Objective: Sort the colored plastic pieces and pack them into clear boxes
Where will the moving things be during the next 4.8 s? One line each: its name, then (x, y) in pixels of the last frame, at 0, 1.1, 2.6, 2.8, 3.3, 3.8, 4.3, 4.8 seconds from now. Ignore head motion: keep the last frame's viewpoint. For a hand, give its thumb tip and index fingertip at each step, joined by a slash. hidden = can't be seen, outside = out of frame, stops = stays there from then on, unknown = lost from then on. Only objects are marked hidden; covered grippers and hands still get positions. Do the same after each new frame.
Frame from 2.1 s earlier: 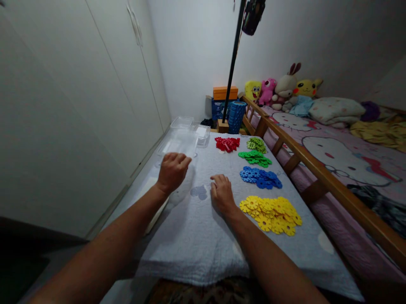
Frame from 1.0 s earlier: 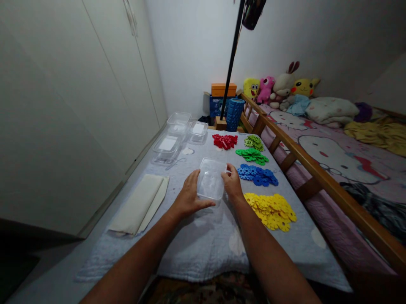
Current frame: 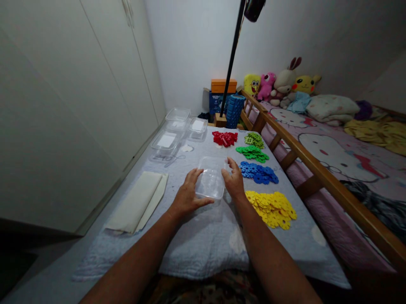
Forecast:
clear plastic lid: (211, 177) (211, 173) (207, 174) (207, 174) (207, 168) (206, 168) (183, 170) (187, 167)
left hand: (212, 200)/(203, 171) (213, 197)/(205, 173) (199, 182)/(191, 167) (198, 180)/(192, 169) (196, 180)/(188, 176) (193, 181)/(186, 179) (170, 172)/(162, 172) (179, 177)/(184, 173)
right hand: (223, 170)/(226, 158) (224, 168)/(227, 154) (220, 171)/(222, 168) (220, 172)/(221, 168) (221, 173)/(220, 168) (222, 171)/(222, 166) (224, 170)/(226, 164) (224, 169)/(225, 163)

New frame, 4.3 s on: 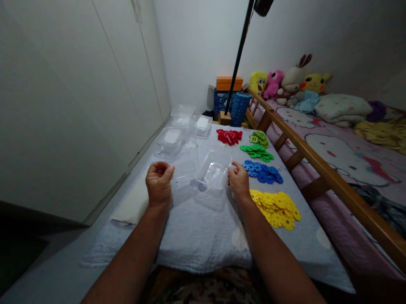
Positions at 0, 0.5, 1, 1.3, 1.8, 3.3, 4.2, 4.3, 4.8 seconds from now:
yellow flower piece: hidden hidden hidden hidden hidden (258, 189) (219, 189) (218, 194) (218, 194)
left hand: (175, 167)/(167, 167) (183, 173)/(188, 169) (191, 186)/(198, 174) (188, 191)/(198, 177) (196, 180)/(196, 177) (204, 178)/(201, 178) (207, 181)/(205, 180) (207, 182)/(204, 182) (205, 178)/(201, 169)
right hand: (229, 167)/(230, 162) (228, 167)/(229, 161) (228, 170)/(230, 162) (229, 170)/(231, 161) (229, 170)/(229, 162) (253, 193)/(249, 180) (219, 187)/(217, 188) (225, 180)/(222, 181) (240, 198)/(238, 193)

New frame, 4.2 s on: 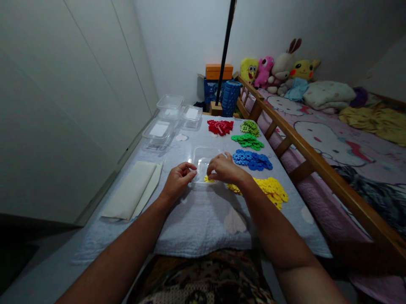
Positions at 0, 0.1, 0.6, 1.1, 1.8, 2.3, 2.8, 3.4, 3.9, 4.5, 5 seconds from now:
yellow flower piece: hidden hidden (232, 183) (224, 169) (199, 183) stops
yellow flower piece: hidden hidden hidden hidden hidden (240, 180) (238, 178) (207, 181) stops
yellow flower piece: hidden hidden hidden hidden hidden hidden hidden hidden hidden (253, 181) (230, 170)
left hand: (198, 172)/(196, 171) (197, 172)/(195, 172) (195, 169)/(191, 160) (195, 173)/(191, 159) (195, 172)/(192, 160) stops
right hand: (211, 176)/(209, 178) (216, 170)/(213, 171) (231, 186)/(230, 181) (225, 167)/(224, 170) (210, 171)/(204, 172) (238, 184)/(236, 179) (235, 176)/(235, 178) (210, 177)/(207, 181) (239, 170)/(236, 168) (253, 182)/(251, 178) (232, 168)/(231, 169)

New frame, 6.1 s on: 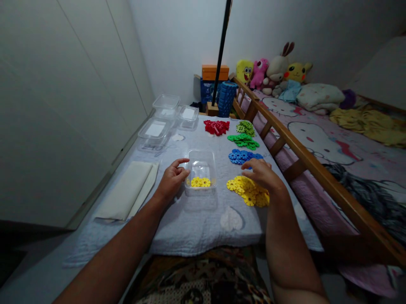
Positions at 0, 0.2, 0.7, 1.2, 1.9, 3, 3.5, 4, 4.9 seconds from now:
clear plastic box: (200, 171) (200, 171) (200, 171) (199, 171) (198, 170) (196, 171) (193, 171) stops
pile of yellow flower pieces: (252, 191) (252, 191) (252, 191) (252, 191) (252, 191) (241, 188) (225, 185) (222, 183) (217, 181)
yellow flower piece: hidden hidden (248, 178) (199, 175) (185, 177) stops
left hand: (192, 170)/(191, 162) (192, 170)/(191, 162) (192, 170)/(190, 162) (191, 171)/(189, 161) (188, 171)/(187, 161) (185, 171)/(186, 163) (181, 171)/(182, 162) (179, 169)/(178, 160) (179, 167)/(175, 157)
right hand: (243, 172)/(241, 170) (250, 181)/(247, 176) (247, 177)/(246, 177) (202, 171)/(199, 172) (248, 171)/(248, 167) (239, 181)/(243, 176) (217, 175)/(220, 170) (242, 176)/(243, 170) (213, 172)/(213, 161)

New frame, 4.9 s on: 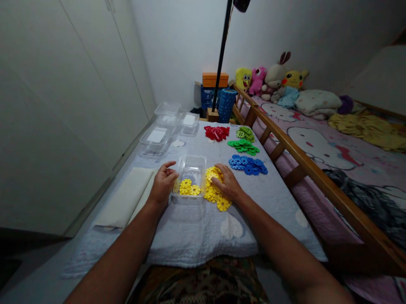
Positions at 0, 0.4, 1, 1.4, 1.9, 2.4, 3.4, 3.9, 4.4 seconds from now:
yellow flower piece: hidden hidden (219, 170) (208, 164) (196, 181) (197, 185) (197, 185) hidden hidden
yellow flower piece: hidden hidden hidden hidden hidden (211, 172) (211, 172) (196, 182) (196, 185)
right hand: (213, 178)/(213, 167) (223, 173)/(218, 168) (222, 169)/(217, 168) (212, 165)/(208, 161) (201, 178)/(197, 179) (214, 168)/(210, 167) (215, 171)/(214, 172) (201, 178)/(199, 179) (211, 167)/(206, 166)

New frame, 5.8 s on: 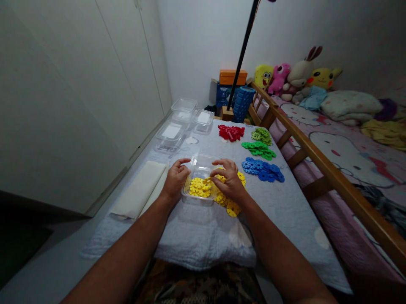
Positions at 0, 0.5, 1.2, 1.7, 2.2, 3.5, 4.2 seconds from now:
yellow flower piece: hidden hidden (222, 171) (215, 167) (204, 183) hidden hidden
right hand: (213, 178)/(210, 178) (222, 169)/(217, 167) (221, 170)/(220, 169) (221, 166)/(219, 168) (211, 180)/(208, 180) (210, 180)/(208, 186) (233, 172)/(230, 171)

